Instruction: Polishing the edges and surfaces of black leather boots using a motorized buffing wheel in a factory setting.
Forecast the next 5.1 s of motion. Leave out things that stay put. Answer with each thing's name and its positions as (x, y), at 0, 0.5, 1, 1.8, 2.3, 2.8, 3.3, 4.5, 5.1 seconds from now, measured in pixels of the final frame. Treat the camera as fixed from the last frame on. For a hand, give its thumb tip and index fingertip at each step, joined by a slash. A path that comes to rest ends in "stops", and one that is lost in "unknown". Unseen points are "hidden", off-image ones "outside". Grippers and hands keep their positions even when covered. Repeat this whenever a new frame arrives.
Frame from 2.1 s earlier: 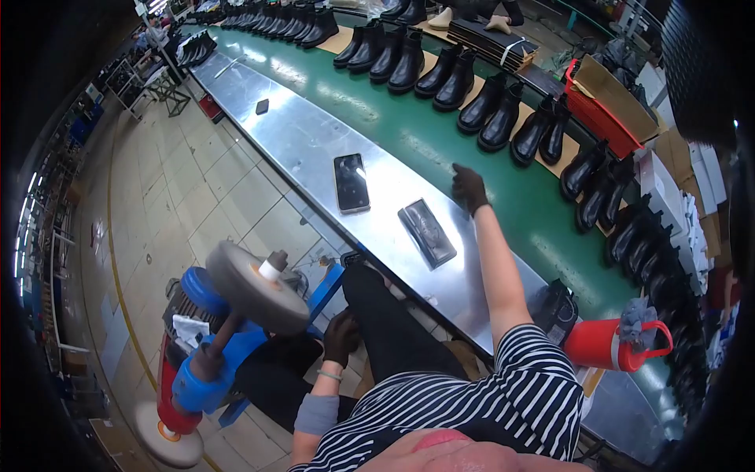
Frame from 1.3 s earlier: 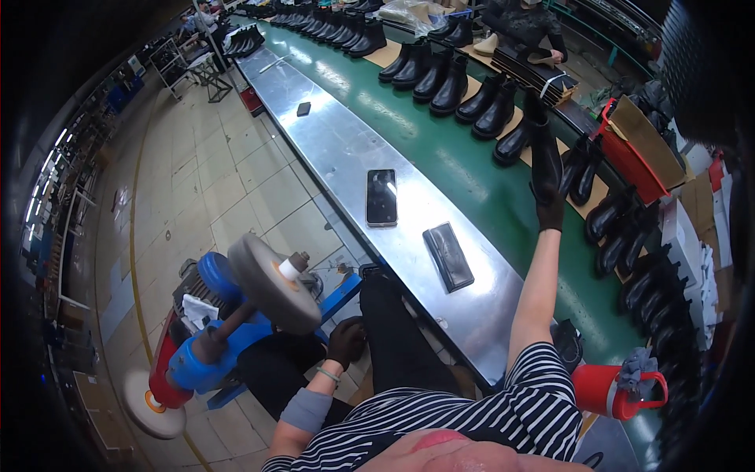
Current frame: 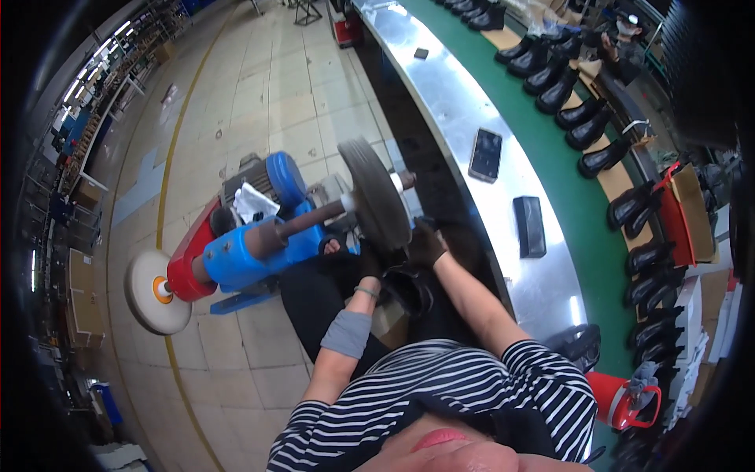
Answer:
black leather ankle boot: (407, 283) (406, 271) (406, 283) (423, 261) (386, 286) (382, 286) (421, 264) (396, 265) (410, 273)
left hand: (368, 238)/(377, 232) (375, 244)/(379, 234) (379, 254)/(385, 245) (360, 230)/(382, 219) (370, 252)/(388, 248) (368, 251)/(383, 248) (392, 266)/(402, 260) (373, 252)/(386, 248) (390, 278)/(386, 268)
right hand: (418, 218)/(395, 218) (437, 204)/(400, 203) (409, 241)/(393, 229) (442, 270)/(429, 267) (414, 319)/(401, 266) (414, 315)/(390, 265) (458, 255)/(455, 227) (406, 208)/(387, 216) (396, 213)/(380, 232)

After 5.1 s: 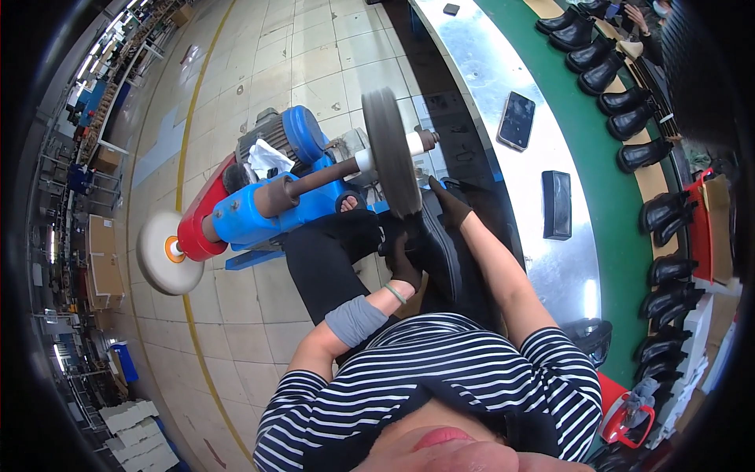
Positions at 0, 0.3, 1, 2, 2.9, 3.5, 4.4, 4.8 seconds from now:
black leather ankle boot: (436, 245) (435, 242) (452, 210) (449, 221) (398, 224) (447, 227) (489, 265) (523, 255)
left hand: (415, 247)/(413, 235) (414, 231)/(413, 222) (432, 218)/(431, 208) (398, 203)/(416, 196) (351, 220)/(356, 201) (403, 223)/(408, 221) (451, 241)/(478, 223) (487, 225)/(495, 180)
right hand: (431, 180)/(413, 197) (445, 177)/(423, 186) (452, 223)/(474, 182) (476, 231)/(488, 203) (440, 183)/(431, 182) (497, 214)/(490, 204) (514, 281)/(501, 262) (529, 302)/(507, 257)

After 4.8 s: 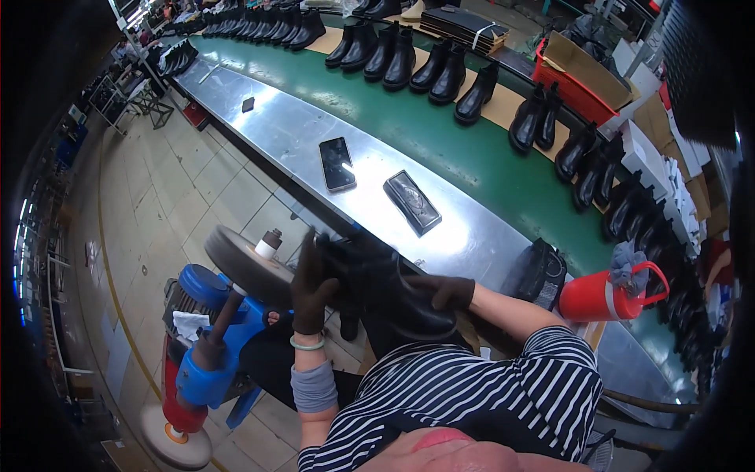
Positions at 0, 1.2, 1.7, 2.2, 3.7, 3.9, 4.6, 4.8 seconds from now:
black leather ankle boot: (383, 289) (498, 112) stops
black leather ankle boot: (475, 94) (481, 96) (411, 113) (348, 285) (332, 301) (331, 304) (342, 309) (347, 289)
left hand: (340, 288)/(325, 246) (328, 291)/(330, 284) (334, 286)/(338, 280) (325, 284)/(335, 272) (296, 289)/(305, 275) (299, 301)/(307, 289) (307, 290)/(318, 281) (295, 284)/(307, 274)
right hand: (441, 305)/(399, 284) (469, 102)/(469, 103) (432, 124)/(425, 116) (326, 247)/(314, 261) (307, 238)/(291, 265) (288, 250)/(278, 273) (359, 328)/(331, 294) (343, 315)/(337, 300)

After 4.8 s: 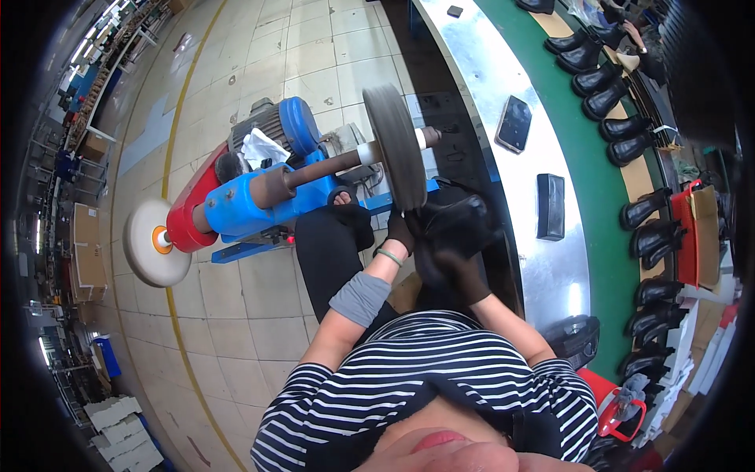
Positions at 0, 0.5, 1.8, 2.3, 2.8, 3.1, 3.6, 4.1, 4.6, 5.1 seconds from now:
black leather ankle boot: (452, 236) (447, 242) (445, 243) (420, 243) (411, 225) (414, 227) (413, 242) (421, 236) (425, 238) (429, 236)
left hand: (407, 194)/(422, 193) (391, 193)/(417, 188) (412, 221)/(409, 217) (410, 239)/(423, 232) (411, 223)/(418, 216) (409, 223)/(416, 211) (406, 216)/(418, 218) (399, 213)/(411, 210) (405, 224)/(416, 218) (416, 227)/(423, 222)
right hand: (440, 257)/(440, 239) (436, 270)/(431, 255) (464, 293)/(457, 225) (450, 232)/(456, 214) (424, 193)/(416, 193) (414, 186)/(407, 181) (409, 187)/(402, 180) (433, 177)/(416, 177) (432, 170)/(411, 176) (438, 174)/(417, 177)

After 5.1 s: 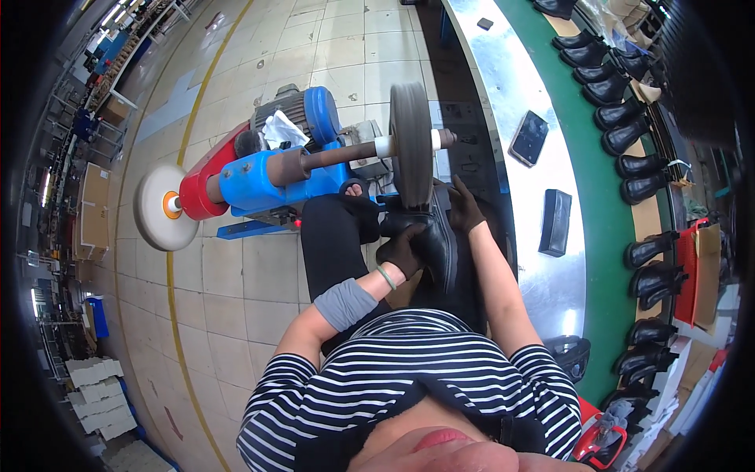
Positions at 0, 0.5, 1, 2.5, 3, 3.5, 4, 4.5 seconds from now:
black leather ankle boot: (432, 242) (447, 236) (431, 217) (421, 217) (406, 216) (403, 217) (444, 232) (561, 205)
left hand: (420, 230)/(428, 227) (444, 231)/(450, 226) (420, 197)/(435, 194) (405, 202)/(415, 192) (400, 204)/(402, 192) (372, 194)/(369, 183) (405, 191)/(419, 188) (479, 210)/(502, 182)
right hand: (448, 182)/(427, 182) (461, 205)/(465, 187) (425, 230)/(445, 190) (444, 228)/(448, 204) (435, 227)/(437, 202) (435, 223)/(431, 211) (466, 247)/(485, 232) (532, 248)/(549, 219)

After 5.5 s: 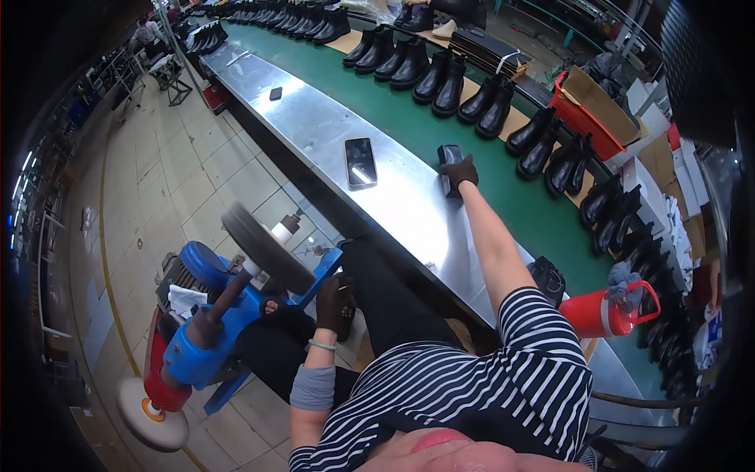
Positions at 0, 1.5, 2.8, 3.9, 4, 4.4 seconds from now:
black leather ankle boot: (495, 112) (495, 112) (495, 112) (468, 123) (442, 162) (346, 288)
black polishing wax block: (451, 169) (316, 287) (426, 208) stops
left hand: (345, 283)/(348, 273) (329, 281)/(314, 276) (349, 290)/(347, 280) (336, 271)/(344, 265) (332, 273)/(338, 264) (316, 272)/(324, 264)
right hand: (448, 170)/(470, 160) (319, 287)/(325, 273) (444, 148)/(441, 155) (505, 120)/(495, 111) (458, 125)/(447, 119) (315, 244)/(307, 254)

